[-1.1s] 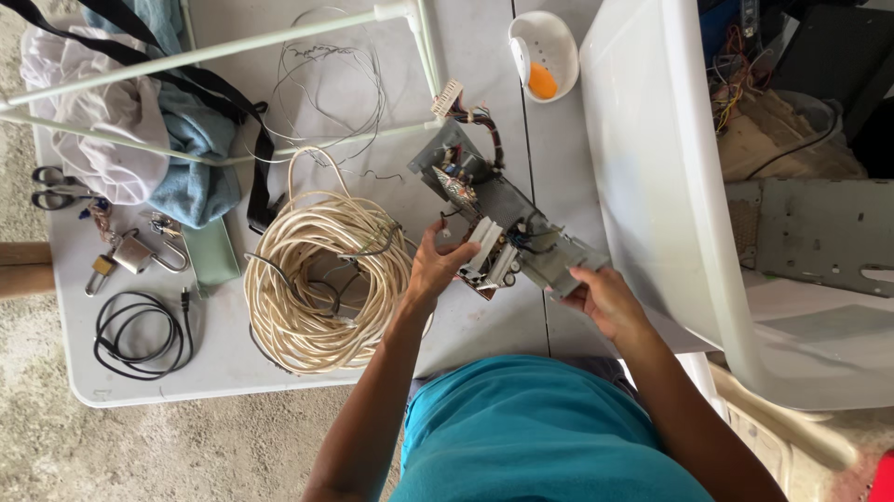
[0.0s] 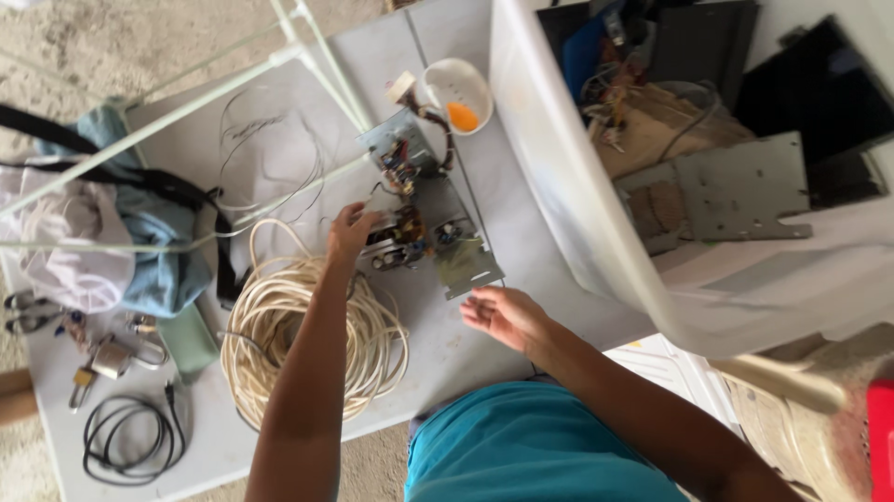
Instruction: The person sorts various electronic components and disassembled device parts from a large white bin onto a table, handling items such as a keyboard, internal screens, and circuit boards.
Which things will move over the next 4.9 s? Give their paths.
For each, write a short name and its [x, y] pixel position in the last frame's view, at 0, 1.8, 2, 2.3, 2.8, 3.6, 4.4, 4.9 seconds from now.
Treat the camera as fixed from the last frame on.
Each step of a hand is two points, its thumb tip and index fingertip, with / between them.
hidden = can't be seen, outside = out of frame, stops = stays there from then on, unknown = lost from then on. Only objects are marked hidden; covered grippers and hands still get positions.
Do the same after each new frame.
power supply board on metal chassis: [423, 212] [443, 186] stops
tangle of colored wires and small boards: [609, 109] outside outside outside [492, 75] [412, 224] stops
bent grey metal cover: [719, 192] [719, 192] [719, 192] [719, 192] [719, 192] [719, 192] [697, 200] [780, 141]
left hand: [375, 214]/[362, 205] [675, 126]/[653, 54] [712, 98]/[653, 2] [764, 131]/outside [469, 166]/[479, 126] [391, 251]/[382, 234] [611, 207]/[623, 172] [722, 180]/[689, 119]
right hand: [477, 290]/[472, 291] outside unknown

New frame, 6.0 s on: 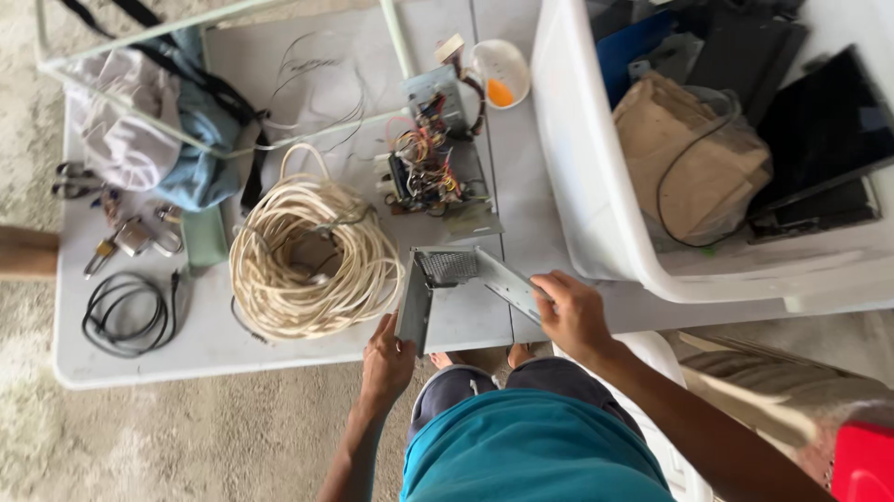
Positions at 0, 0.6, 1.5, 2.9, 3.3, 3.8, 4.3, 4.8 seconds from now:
bent grey metal cover: [458, 279] [495, 241] stops
folded brown paper envelopes: [684, 153] [684, 153] [690, 133] [837, 59] outside [840, 296] [820, 303] [820, 303]
left hand: [407, 339]/[404, 301] [417, 310]/[380, 257] [641, 143]/[644, 100] [725, 105]/[715, 97] [761, 164]/[767, 103] [615, 146]/[616, 77] [615, 113]/[619, 29] [620, 119]/[623, 51]
right hand: [538, 291]/[534, 278] [663, 170]/[662, 146] [709, 122]/[720, 102] outside outside [811, 314]/[813, 311] outside [771, 4]/outside

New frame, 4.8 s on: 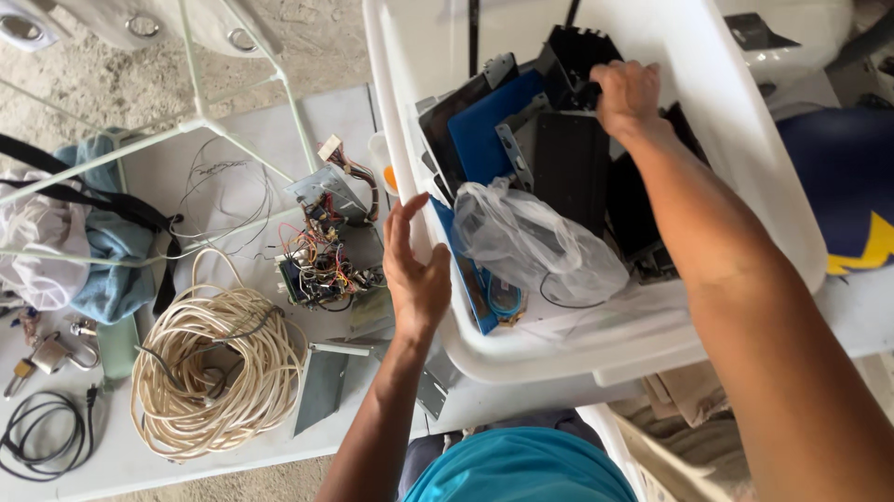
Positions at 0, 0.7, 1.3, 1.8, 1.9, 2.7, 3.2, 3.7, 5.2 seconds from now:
bent grey metal cover: [335, 376] [335, 376] [325, 377] [327, 364] [329, 360] [338, 412] stops
black perforated metal cage: [580, 63] [398, 236] [402, 367] [429, 357] [439, 365] [414, 371] stops
clear plastic bag: [534, 244] [534, 244] [534, 244] [534, 244] [534, 244] [534, 244] [525, 263] [528, 253] [528, 253]
black keyboard with cable: [570, 170] [570, 170] [570, 170] [570, 170] [570, 170] [570, 170] [570, 170] [566, 193] [382, 223]
dark tablet with metal bracket: [447, 123] [447, 123] [447, 123] [447, 123] [447, 123] [447, 123] [447, 123] [475, 93] hidden
left hand: [436, 248]/[418, 195] [332, 355]/[310, 338] [295, 375]/[294, 373] [302, 360]/[298, 350] [300, 358]/[296, 348] [336, 278]/[325, 251] [489, 210]/[486, 182] [464, 130]/[453, 102] [343, 269]/[352, 236]
right hand: [611, 96]/[595, 77] [510, 285]/[488, 293] [433, 427]/[415, 421] [443, 404]/[433, 402] [451, 410]/[436, 408] [509, 241]/[509, 194] [549, 269]/[540, 272] [563, 166]/[563, 119] [446, 365]/[432, 348]

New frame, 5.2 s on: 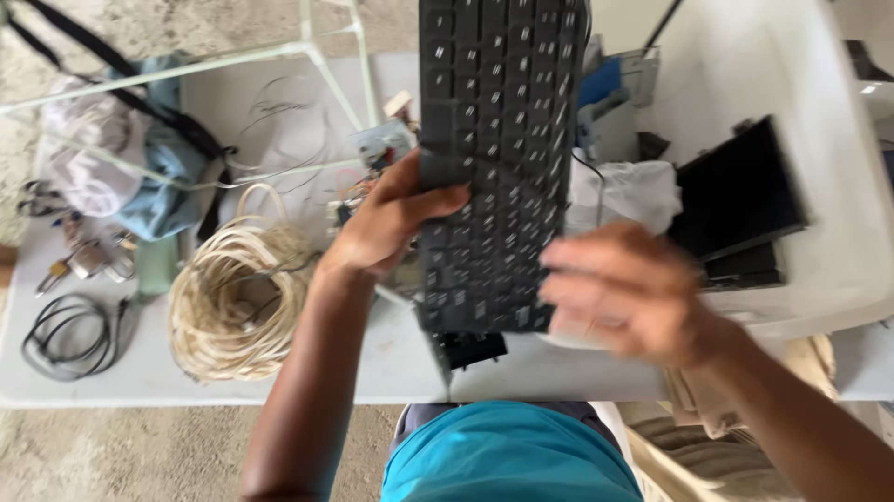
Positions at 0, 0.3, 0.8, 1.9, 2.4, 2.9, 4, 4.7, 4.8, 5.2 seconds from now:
clear plastic bag: [622, 195] [622, 195] [622, 195] [622, 195] [622, 195] [622, 195] [622, 195] [622, 195] [622, 195] [570, 203]
black keyboard with cable: [496, 160] [394, 230] [315, 289] [331, 241] [348, 242] [341, 256] [277, 227] [340, 176] [346, 174] [352, 183]
left hand: [458, 195]/[467, 167] [347, 278]/[364, 239] [255, 326]/[276, 291] [293, 271]/[291, 249] [302, 275]/[326, 251] [306, 271]/[324, 259] [228, 259]/[248, 244] [347, 182]/[334, 175] [357, 186]/[348, 181] [343, 211]/[303, 204]
right hand: [560, 299]/[553, 279] [499, 199]/[504, 119] [504, 119]/[512, 119] [461, 269]/[466, 263] [427, 243]/[423, 232] [471, 221]/[472, 178] [529, 18]/[517, 37] [411, 191]/[412, 187] [416, 199]/[418, 196] [429, 150]/[426, 153]

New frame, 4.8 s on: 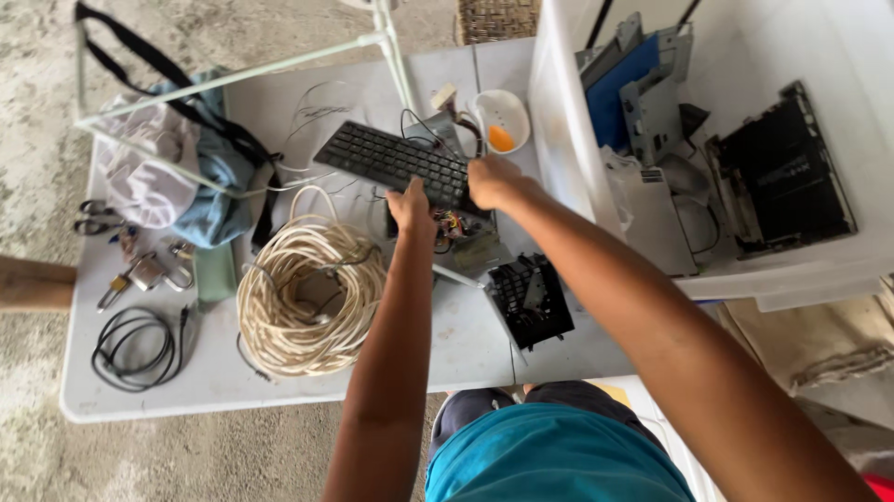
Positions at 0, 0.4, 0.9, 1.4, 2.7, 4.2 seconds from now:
clear plastic bag: [617, 188] [601, 188] [585, 187] [621, 199] [659, 208] [659, 208]
black keyboard with cable: [402, 167] [409, 174] [368, 182] stops
black LCD panel with silver back: [654, 223] [654, 223] [654, 223] [654, 223] [545, 150] hidden
silver iPad back housing: [779, 173] [779, 173] [779, 173] [779, 173] [746, 180] [492, 260]
left hand: [416, 177]/[404, 174] [408, 200]/[366, 197] [473, 173]/[468, 147] [625, 143]/[635, 124] [521, 156]/[516, 133] [412, 262]/[443, 268]
right hand: [480, 183]/[480, 181] [512, 125]/[507, 129] [604, 208]/[602, 189] [626, 205]/[630, 177] [770, 171]/[782, 158] [539, 260]/[516, 258]

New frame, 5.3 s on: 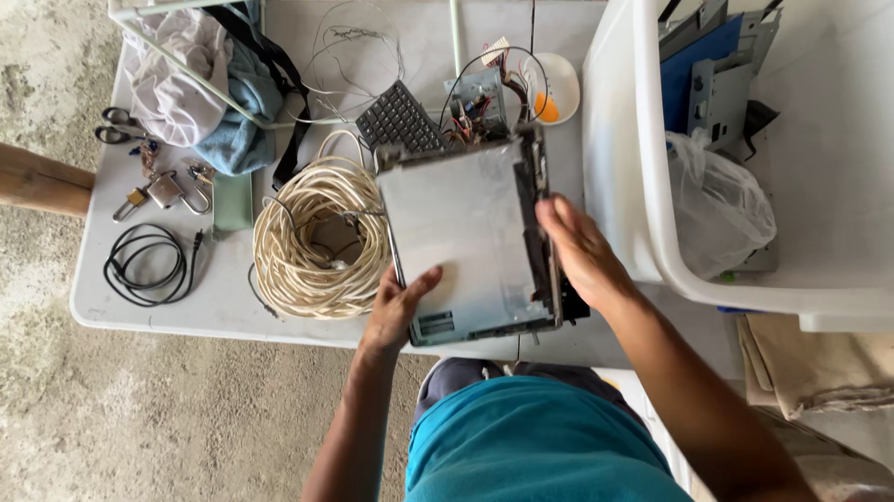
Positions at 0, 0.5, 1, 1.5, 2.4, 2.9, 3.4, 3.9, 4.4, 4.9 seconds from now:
black perforated metal cage: [573, 300] [560, 277] [550, 290] [534, 274] [539, 313] hidden hidden hidden hidden hidden
black LCD panel with silver back: [461, 244] [441, 248] [371, 237] [428, 238] [513, 226] [514, 229] [488, 244] [485, 233] [431, 228] [429, 279]
silver iPad back housing: [538, 230] [521, 230] [441, 221] [494, 229] [569, 225] [577, 214] [550, 218] [556, 212] [408, 163] [384, 190]
dark tablet with metal bracket: [687, 35] [687, 35] [687, 35] [687, 35] [687, 35] [687, 35] [698, 116] outside [552, 210] [536, 245]
flat blue panel: [687, 72] [687, 72] [687, 72] [687, 72] [687, 72] [687, 72] [715, 135] [725, 93] stops
large white plastic bin: [761, 153] [761, 153] [761, 153] [761, 153] [828, 183] [819, 169] stops
left hand: [436, 279]/[434, 264] [416, 279]/[413, 263] [355, 275]/[338, 257] [398, 266]/[391, 245] [493, 237]/[483, 227] [490, 262]/[476, 240] [466, 275]/[449, 258] [454, 260]/[424, 245] [437, 266]/[444, 264] [428, 278]/[438, 275]
right hand: [550, 212]/[545, 211] [578, 296]/[598, 247] [584, 295]/[588, 250] [567, 288]/[566, 259] [828, 357]/[832, 308] [738, 111]/[707, 78] [726, 84]/[713, 89] outside [617, 127]/[610, 144] [555, 164]/[599, 179]

